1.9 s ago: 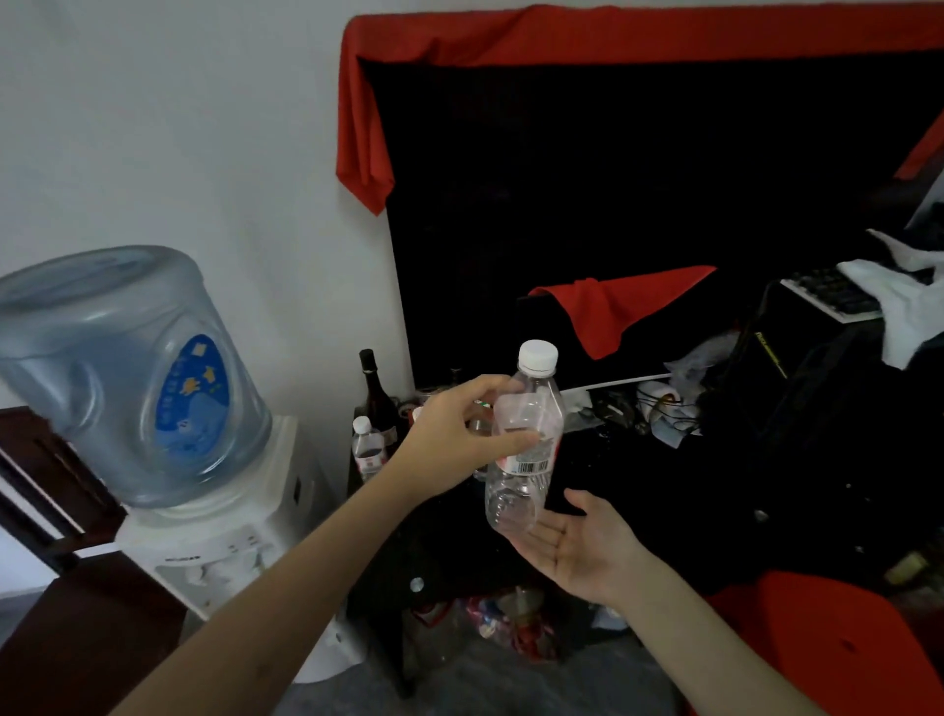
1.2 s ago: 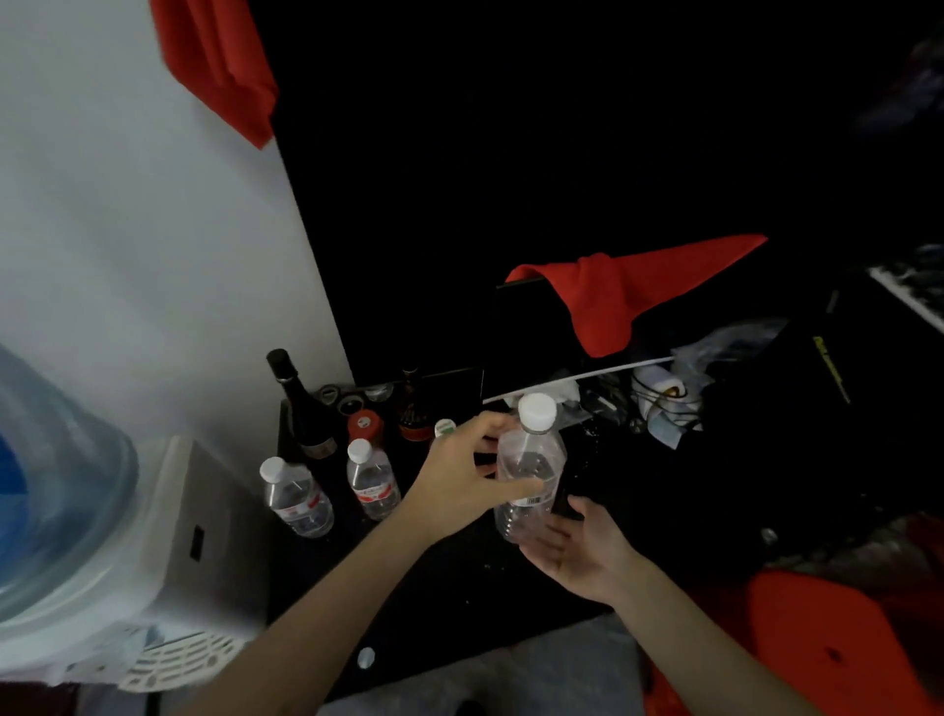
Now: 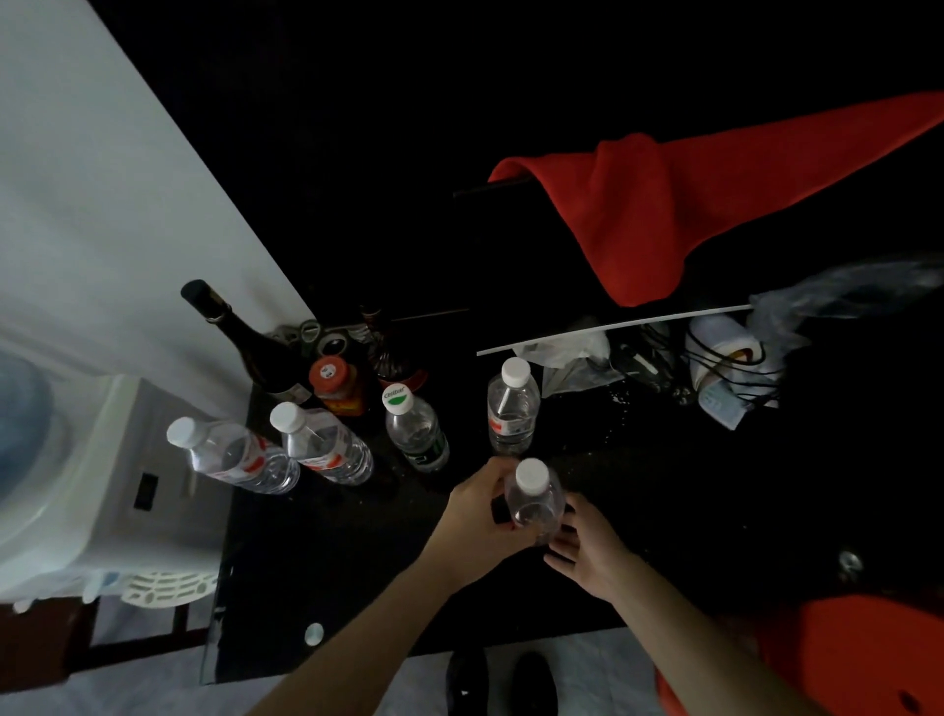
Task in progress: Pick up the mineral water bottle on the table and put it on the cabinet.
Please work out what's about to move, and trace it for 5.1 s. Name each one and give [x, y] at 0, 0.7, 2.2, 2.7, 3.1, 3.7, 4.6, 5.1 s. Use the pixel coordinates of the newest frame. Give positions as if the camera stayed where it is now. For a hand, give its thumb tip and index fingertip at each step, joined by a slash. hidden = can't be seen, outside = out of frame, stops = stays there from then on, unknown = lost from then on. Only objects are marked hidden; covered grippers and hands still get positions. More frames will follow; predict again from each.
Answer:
white-capped water bottle with red label: [534, 500] [546, 527] hidden hidden hidden hidden hidden hidden
left hand: [547, 524]/[526, 468] [512, 535]/[491, 454] unknown
right hand: [561, 496]/[542, 512] [587, 462]/[577, 479] unknown

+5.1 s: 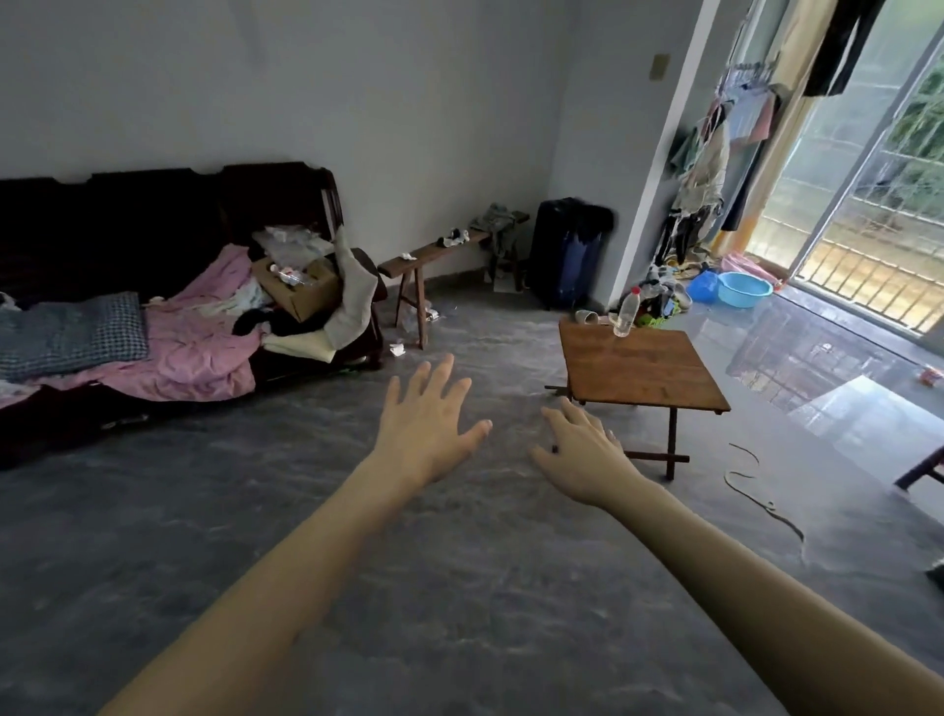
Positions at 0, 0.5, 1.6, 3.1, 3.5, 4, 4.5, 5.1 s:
left hand: [486, 418]/[465, 374] [473, 340]/[459, 310] [456, 208]/[447, 197] [509, 155]/[509, 148] [526, 145]/[531, 139] [578, 162]/[590, 160] [640, 180]/[660, 179] [647, 225]/[670, 231]
right hand: [529, 446]/[544, 405] [514, 350]/[526, 330] [477, 217]/[484, 209] [526, 163]/[539, 159] [544, 156]/[558, 156] [587, 181]/[604, 184] [642, 202]/[658, 209] [634, 240]/[641, 252]

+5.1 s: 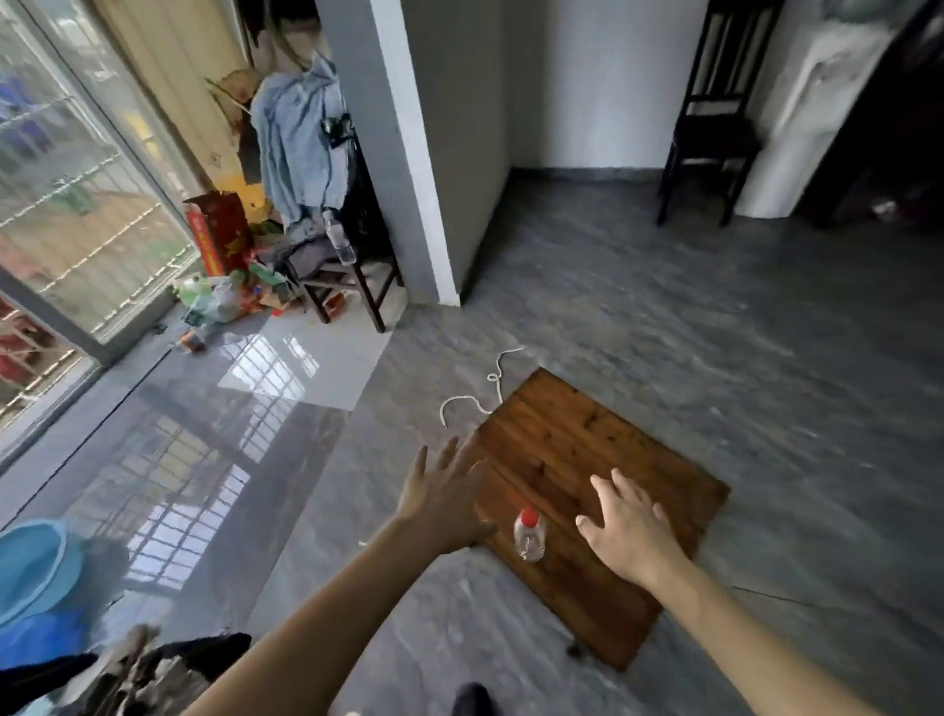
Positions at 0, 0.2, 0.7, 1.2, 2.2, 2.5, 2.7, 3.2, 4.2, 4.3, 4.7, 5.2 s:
red-capped clear water bottle: [529, 536] [529, 536] [529, 536] [531, 531] [531, 370] [540, 335] [577, 316] [802, 329] outside outside outside outside
left hand: [502, 519]/[491, 451] [495, 517]/[492, 449] [515, 569]/[515, 496] [540, 552]/[536, 510] [540, 376]/[545, 326] [545, 346]/[559, 276] [589, 325]/[604, 250] [909, 329]/[897, 249] outside outside outside outside
right hand: [577, 512]/[595, 471] [563, 506]/[587, 471] [552, 560]/[574, 533] [544, 560]/[566, 534] [574, 434]/[524, 439] [576, 414]/[527, 425] [608, 407]/[550, 417] [806, 443]/[715, 449] outside outside outside outside

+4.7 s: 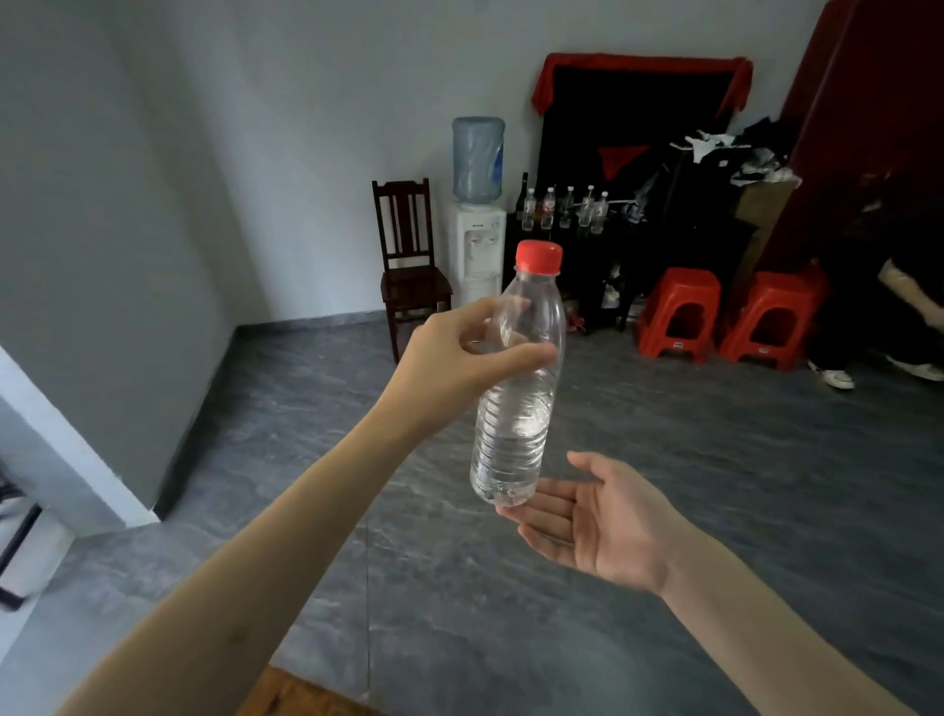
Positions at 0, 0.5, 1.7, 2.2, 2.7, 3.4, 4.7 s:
red-capped clear water bottle: [519, 378] [550, 296] [512, 184] [524, 168] [543, 156] [540, 161] [556, 213]
left hand: [555, 350]/[544, 307] [581, 263]/[569, 243] [522, 155]/[516, 155] [531, 144]/[529, 139] [550, 136]/[547, 133] [546, 144]/[545, 141] [564, 201]/[557, 193]
right hand: [560, 461]/[508, 491] [575, 354]/[542, 378] [527, 221]/[510, 231] [539, 199]/[523, 210] [555, 182]/[542, 191] [551, 180]/[541, 188] [565, 224]/[559, 230]

